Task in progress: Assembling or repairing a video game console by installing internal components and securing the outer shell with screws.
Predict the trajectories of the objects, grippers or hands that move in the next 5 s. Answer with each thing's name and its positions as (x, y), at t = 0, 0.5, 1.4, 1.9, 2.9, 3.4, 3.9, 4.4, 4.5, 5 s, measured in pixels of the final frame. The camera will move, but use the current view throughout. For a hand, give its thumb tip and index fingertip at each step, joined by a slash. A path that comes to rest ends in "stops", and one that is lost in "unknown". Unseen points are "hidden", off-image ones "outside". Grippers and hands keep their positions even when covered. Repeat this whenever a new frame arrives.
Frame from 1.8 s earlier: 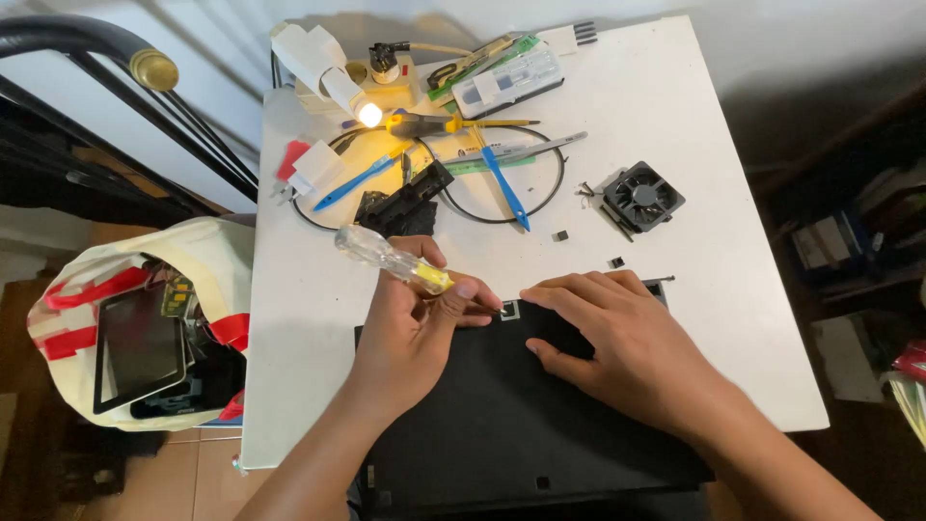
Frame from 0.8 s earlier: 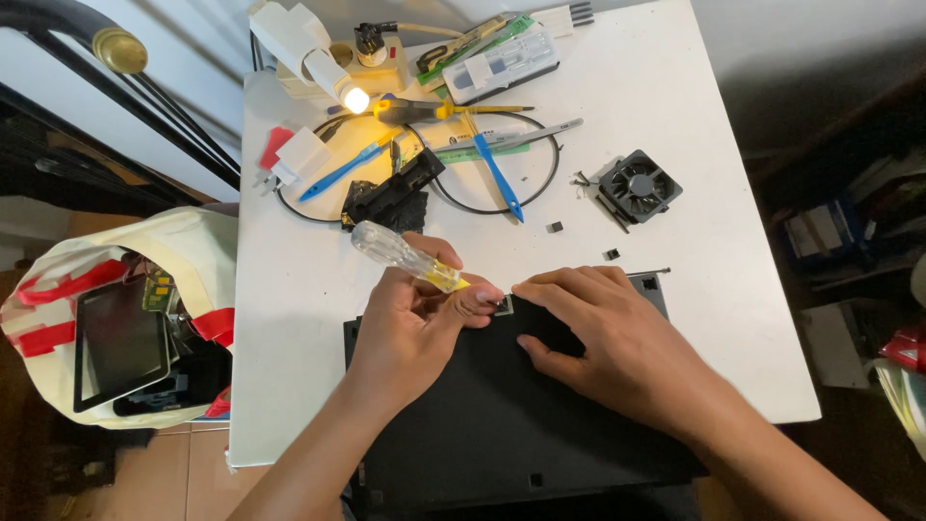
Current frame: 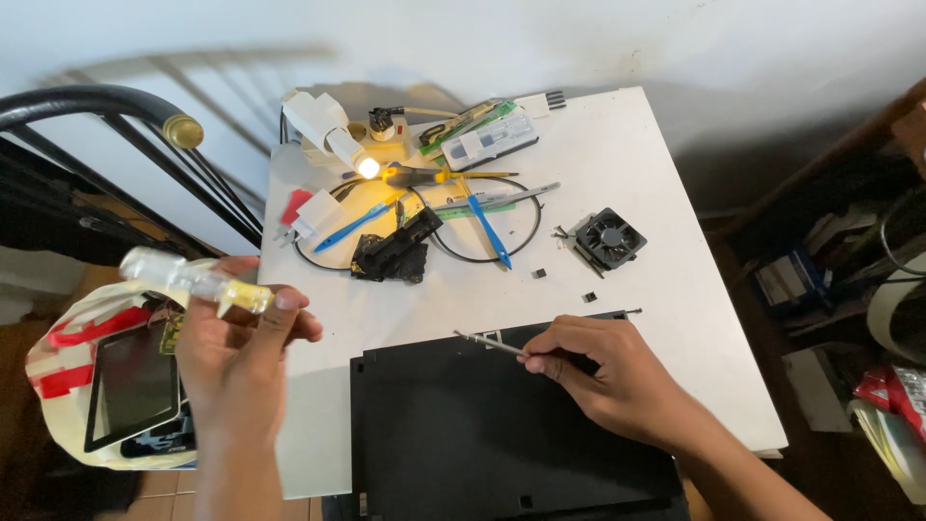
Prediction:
clear and yellow screwdriver handle: (195, 279) (350, 325) stops
metal screwdriver shaft: (495, 344) (515, 315) (468, 307) hidden hidden hidden hidden hidden hidden hidden
left hand: (291, 291)/(256, 265) (350, 354)/(341, 331) (461, 350)/(458, 355) (448, 353)/(457, 376) (456, 348)/(461, 360) (445, 348)/(459, 368) (480, 345)/(487, 339) (437, 347)/(445, 376) (439, 360)/(452, 380) (442, 354)/(455, 374)
right hand: (528, 362)/(523, 365) (536, 348)/(530, 346) (517, 349)/(499, 327) stops

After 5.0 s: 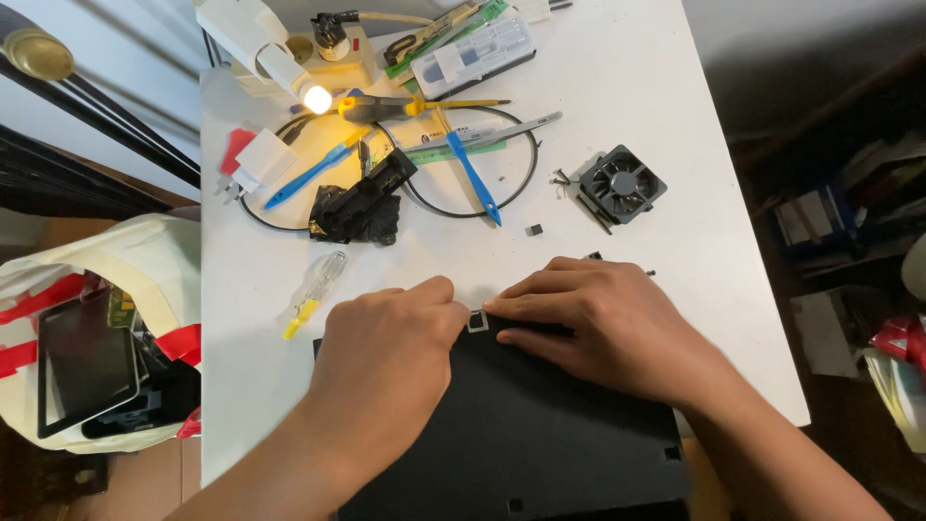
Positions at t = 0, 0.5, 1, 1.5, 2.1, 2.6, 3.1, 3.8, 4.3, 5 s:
metal tweezers: (505, 130) (505, 130) (505, 130) (497, 108) (422, 297) (403, 332) (416, 366) (445, 405) (443, 405) (412, 359)
left hand: (417, 336)/(433, 359) (435, 267)/(447, 262) (488, 133)/(474, 153) (497, 151)/(489, 150) (456, 326)/(446, 301) (453, 341)/(436, 329) (455, 347)/(444, 358) (467, 386)/(441, 416) (468, 386)/(436, 416) (461, 347)/(442, 351)

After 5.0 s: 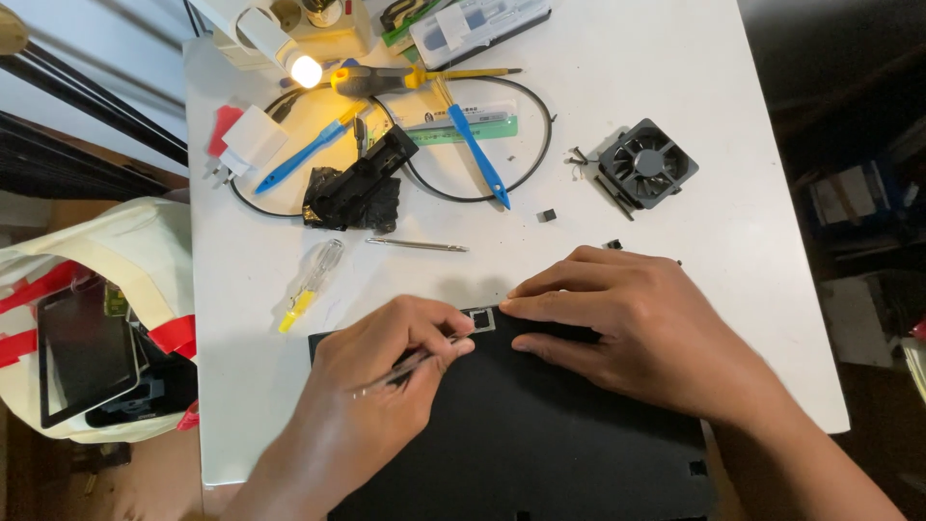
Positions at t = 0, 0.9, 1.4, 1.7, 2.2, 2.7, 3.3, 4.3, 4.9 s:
metal tweezers: (409, 365) (450, 416) (451, 414) (450, 415) (448, 414) (436, 415) (411, 396) (391, 350) (399, 388)
left hand: (464, 349)/(443, 356) (481, 367)/(458, 409) (469, 371)/(455, 415) (468, 374)/(461, 409) (463, 373)/(457, 410) (473, 372)/(448, 408) (474, 359)/(436, 376) (463, 348)/(421, 350) (456, 353)/(418, 387)
right hand: (518, 344)/(501, 309) (510, 342)/(484, 314) (490, 335)/(478, 323) (483, 336)/(477, 327) (487, 338)/(484, 329) (488, 337)/(470, 323) (486, 324)/(489, 330) (488, 327)/(494, 333) (496, 322)/(488, 316)

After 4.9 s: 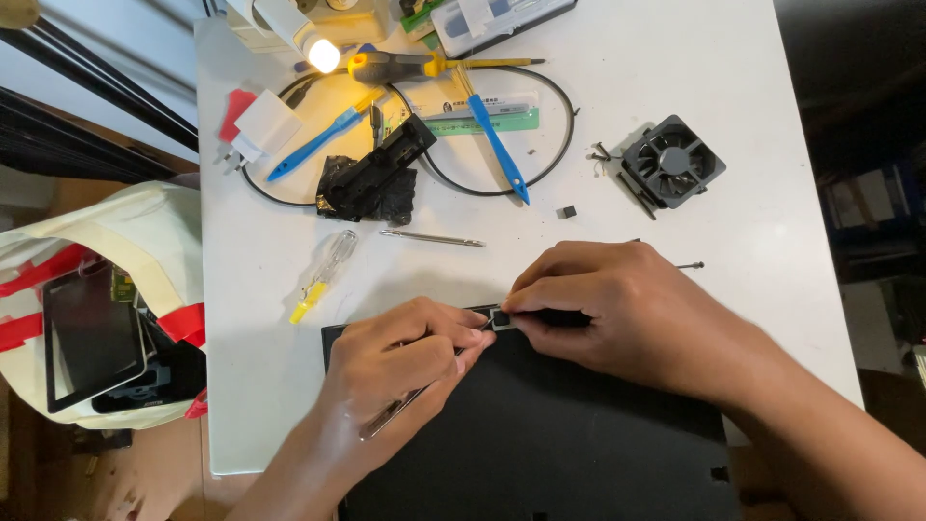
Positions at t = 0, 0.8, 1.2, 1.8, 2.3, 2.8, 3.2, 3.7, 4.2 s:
clear and yellow screwdriver handle: (324, 276) (324, 276) (324, 276) (324, 276) (324, 276) (324, 276) (316, 249) (240, 248) (317, 162)
metal screwdriver shaft: (433, 237) (433, 237) (433, 237) (433, 237) (433, 237) (433, 237) (433, 237) (411, 232) (442, 210)
metal tweezers: (420, 385) (407, 351) (362, 330) (390, 274) (485, 195) (450, 196) stops
small black square screw cover: (502, 317) (501, 318) (545, 259) (579, 198) (580, 197) (580, 197) (580, 197) hidden hidden
left hand: (477, 351)/(439, 384) (486, 339)/(449, 353) (449, 305)/(405, 289) (449, 295)/(426, 258) (435, 208)/(447, 211) (287, 318)/(274, 288) (311, 286)/(305, 262) (262, 275)/(260, 245) (340, 177)/(330, 140)
right hand: (517, 319)/(508, 313) (510, 324)/(507, 318) (557, 266)/(544, 267) (589, 213)/(583, 202) (605, 190)/(598, 178) (583, 202)/(576, 199) (591, 198)/(580, 185) (456, 232)/(457, 229) (494, 203)/(472, 177)

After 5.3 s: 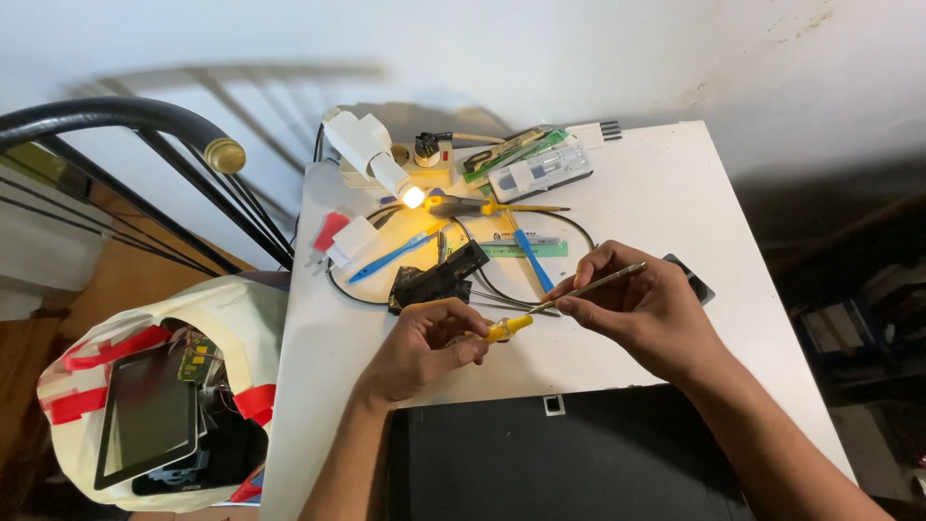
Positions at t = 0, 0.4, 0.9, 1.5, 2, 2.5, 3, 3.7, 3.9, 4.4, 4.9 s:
clear and yellow screwdriver handle: (489, 334) (486, 330) (485, 327) (494, 343) (482, 334) (423, 357) (498, 348) (535, 357) (539, 359) (563, 376) (587, 393)
metal screwdriver shaft: (586, 288) (586, 287) (586, 284) (568, 331) (544, 309) (505, 339) (544, 402) hidden hidden hidden hidden
left hand: (488, 351)/(492, 336) (487, 344)/(489, 331) (486, 339)/(490, 327) (498, 352)/(506, 315) (485, 345)/(490, 320) (430, 374)/(420, 347) (521, 384)/(466, 308) (535, 386)/(517, 323) (537, 393)/(523, 326) (562, 412)/(619, 398) (589, 410)/(592, 358)
right hand: (556, 312)/(569, 292) (557, 307)/(572, 289) (559, 303)/(574, 289) (539, 354)/(541, 334) (555, 309)/(556, 297) (572, 379)/(547, 341) (549, 402)/(541, 410) (554, 398)/(552, 398) (561, 393)/(546, 400) (564, 398)/(579, 423) (568, 394)/(588, 400)

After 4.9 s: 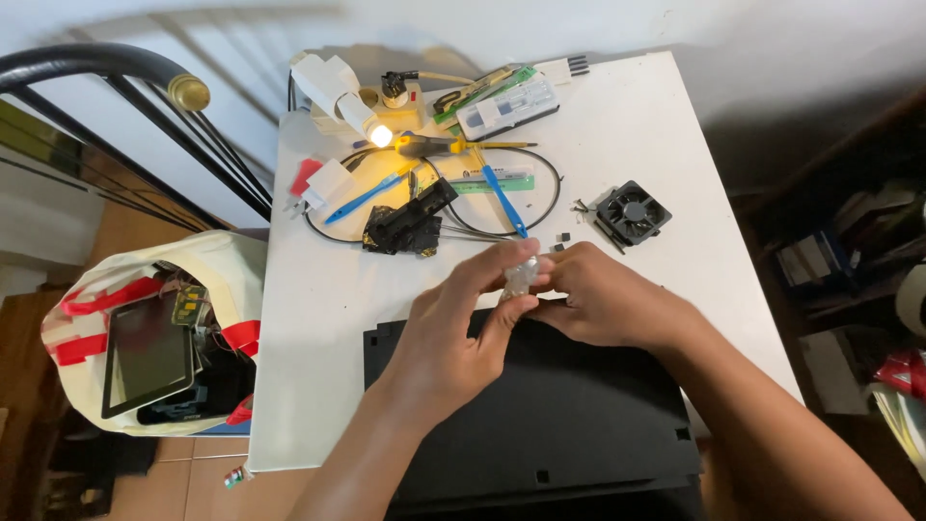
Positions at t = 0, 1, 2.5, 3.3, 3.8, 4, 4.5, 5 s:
clear and yellow screwdriver handle: (518, 278) (499, 300) (490, 282) (499, 280) (478, 294) (488, 266) (465, 279) (486, 272)
left hand: (530, 304)/(525, 249) (543, 305)/(510, 256) (527, 293)/(491, 229) (504, 289)/(528, 234) (531, 291)/(498, 252) (511, 285)/(493, 213) (522, 290)/(477, 227) (501, 296)/(489, 229)
right hand: (524, 306)/(542, 311) (519, 311)/(504, 312) (516, 294)/(500, 302) (527, 294)/(528, 315) (540, 302)/(500, 313) (526, 311)/(522, 317) (513, 319)/(501, 315) (528, 304)/(508, 312)

